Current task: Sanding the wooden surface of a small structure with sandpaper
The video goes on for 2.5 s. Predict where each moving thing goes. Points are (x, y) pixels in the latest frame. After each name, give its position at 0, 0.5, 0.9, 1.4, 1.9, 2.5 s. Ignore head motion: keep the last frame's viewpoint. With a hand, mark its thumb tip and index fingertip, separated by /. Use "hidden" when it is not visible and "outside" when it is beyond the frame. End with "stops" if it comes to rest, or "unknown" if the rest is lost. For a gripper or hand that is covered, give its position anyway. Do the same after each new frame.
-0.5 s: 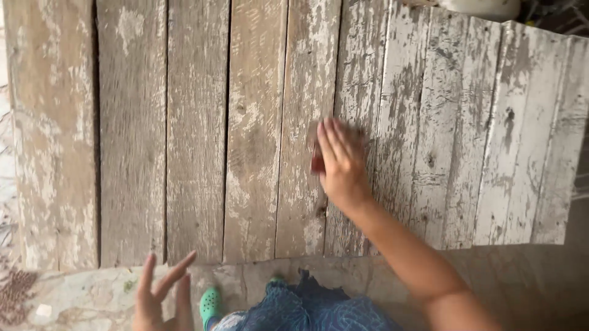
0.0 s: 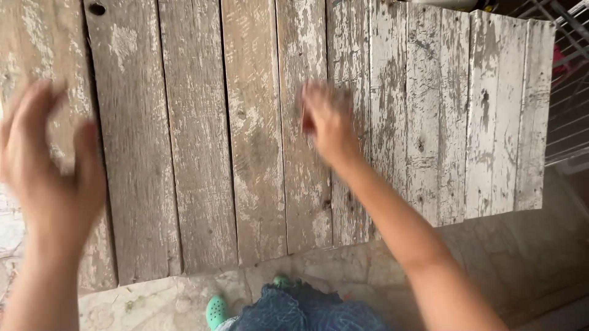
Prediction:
reddish-brown sandpaper: (326, 111) (314, 73) (311, 166) (317, 103) (316, 99) (314, 98)
left hand: (88, 120)/(48, 84) (115, 69)/(49, 15) (112, 70)/(48, 22) (109, 68)/(48, 26) (111, 69)/(56, 34) (103, 68)/(50, 35)
right hand: (310, 120)/(304, 95) (306, 71)/(296, 55) (310, 170)/(289, 153) (317, 109)/(301, 87) (313, 118)/(296, 97) (306, 99)/(306, 101)

